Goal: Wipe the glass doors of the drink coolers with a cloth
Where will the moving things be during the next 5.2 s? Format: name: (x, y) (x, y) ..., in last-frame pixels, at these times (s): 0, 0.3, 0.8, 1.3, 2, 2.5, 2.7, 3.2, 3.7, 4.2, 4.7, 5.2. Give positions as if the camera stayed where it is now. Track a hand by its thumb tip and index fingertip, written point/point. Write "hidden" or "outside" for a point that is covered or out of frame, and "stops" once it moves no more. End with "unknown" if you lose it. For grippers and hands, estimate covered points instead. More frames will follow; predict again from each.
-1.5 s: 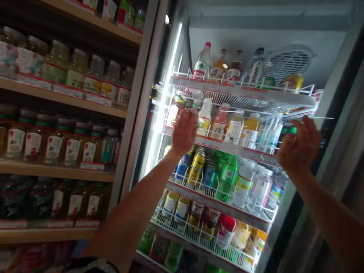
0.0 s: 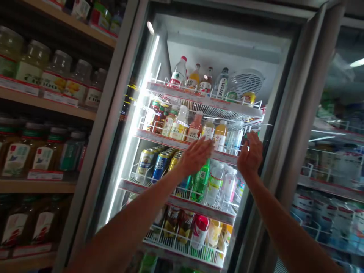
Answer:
small pale cloth: (206, 146) (172, 127) (137, 125) (133, 126) (219, 151) (217, 143) (206, 140) (179, 133) (186, 143) (193, 154) (211, 140) (213, 141)
left hand: (205, 155)/(212, 145) (179, 139)/(179, 125) (148, 131)/(143, 120) (146, 131)/(142, 120) (212, 162)/(221, 152) (212, 152)/(220, 141) (202, 143)/(207, 132) (179, 146)/(183, 135) (177, 151)/(182, 139) (196, 161)/(194, 138) (159, 145)/(151, 130) (158, 145)/(151, 129)
right hand: (246, 147)/(247, 133) (244, 147)/(245, 134) (243, 147)/(243, 135) (242, 146)/(243, 135) (245, 147)/(244, 135) (248, 148)/(247, 135) (248, 148)/(248, 135) (247, 148)/(247, 135) (245, 148)/(244, 135) (199, 155)/(196, 138) (212, 145)/(211, 138) (217, 148)/(214, 136)

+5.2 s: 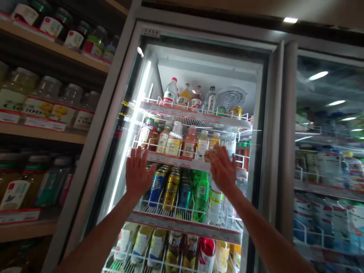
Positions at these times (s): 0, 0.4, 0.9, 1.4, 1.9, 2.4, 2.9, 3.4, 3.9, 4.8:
small pale cloth: (210, 155) (192, 137) (203, 136) (201, 123) (189, 117) (214, 123) (243, 147) (227, 162) (202, 165) (234, 166)
left hand: (156, 165)/(147, 149) (155, 165)/(147, 149) (154, 163)/(147, 147) (163, 142)/(155, 127) (163, 142)/(155, 128) (164, 142)/(155, 129) (167, 149)/(160, 134) (179, 166)/(175, 149) (174, 174)/(172, 158) (169, 183)/(170, 167)
right hand: (215, 162)/(212, 151) (200, 146)/(195, 135) (212, 139)/(207, 129) (205, 131)/(200, 121) (192, 125)/(186, 116) (217, 132)/(212, 122) (245, 157)/(241, 144) (229, 172)/(224, 159) (208, 173)/(200, 162) (235, 177)/(231, 164)

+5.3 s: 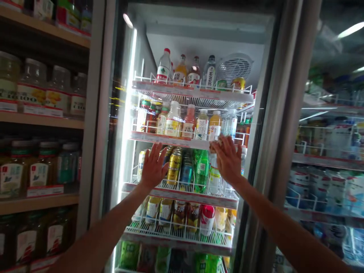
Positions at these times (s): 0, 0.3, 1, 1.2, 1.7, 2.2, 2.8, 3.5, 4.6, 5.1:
small pale cloth: (216, 146) (197, 141) (169, 143) (156, 176) (144, 169) (142, 179) (140, 191) (190, 170) (240, 174) (224, 130)
left hand: (168, 162)/(167, 148) (168, 163)/(167, 149) (133, 167)/(134, 153) (125, 171)/(127, 157) (114, 174)/(117, 162) (85, 180)/(88, 164) (111, 187)/(114, 172) (160, 182)/(162, 167) (178, 168)/(180, 154) (170, 141)/(168, 126)
right hand: (217, 158)/(211, 146) (200, 153)/(192, 142) (172, 153)/(164, 142) (163, 176)/(153, 170) (151, 170)/(140, 166) (118, 184)/(109, 181) (147, 196)/(135, 194) (193, 184)/(185, 174) (240, 178)/(240, 165) (223, 139)/(220, 127)

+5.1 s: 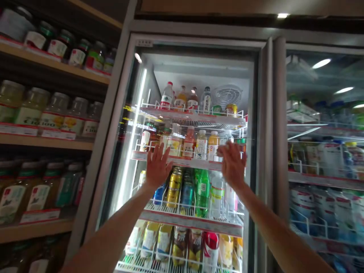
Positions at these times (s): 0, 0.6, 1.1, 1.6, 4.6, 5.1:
small pale cloth: (222, 151) (222, 126) (194, 114) (168, 127) (137, 132) (158, 169)
left hand: (172, 161)/(170, 147) (166, 158)/(164, 144) (154, 161)/(151, 147) (134, 167)/(130, 154) (143, 142)/(142, 130) (150, 177)/(150, 163)
right hand: (222, 159)/(218, 148) (219, 135)/(217, 123) (192, 124)/(190, 114) (167, 135)/(161, 127) unknown

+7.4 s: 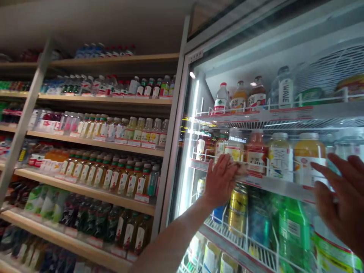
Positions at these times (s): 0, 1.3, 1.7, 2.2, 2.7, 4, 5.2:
small pale cloth: (239, 171) (246, 132) (257, 114) (281, 114) (249, 131) (226, 205) (196, 201)
left hand: (228, 174)/(231, 161) (235, 137)/(238, 124) (244, 122)/(249, 109) (269, 123)/(279, 109) (240, 137)/(245, 125) (217, 209)/(222, 196) (197, 210)/(193, 193)
right hand: (319, 183)/(310, 164) (312, 185)/(308, 165) (313, 186)/(308, 164) (311, 184)/(307, 162) (315, 186)/(308, 164) (278, 158)/(276, 140) (291, 209)/(282, 191)

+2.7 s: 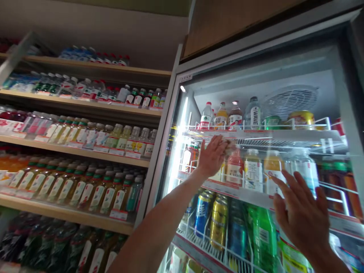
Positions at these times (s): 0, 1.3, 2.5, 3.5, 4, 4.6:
small pale cloth: (229, 147) (209, 218) (180, 215) (201, 195) (221, 192) (197, 166)
left hand: (222, 153)/(225, 142) (200, 223)/(205, 209) (180, 225)/(177, 207) (197, 202)/(197, 187) (212, 197)/(216, 184) (196, 175)/(195, 163)
right hand: (276, 197)/(271, 178) (251, 172)/(249, 157) (261, 219)/(253, 202) (262, 218)/(254, 204) stops

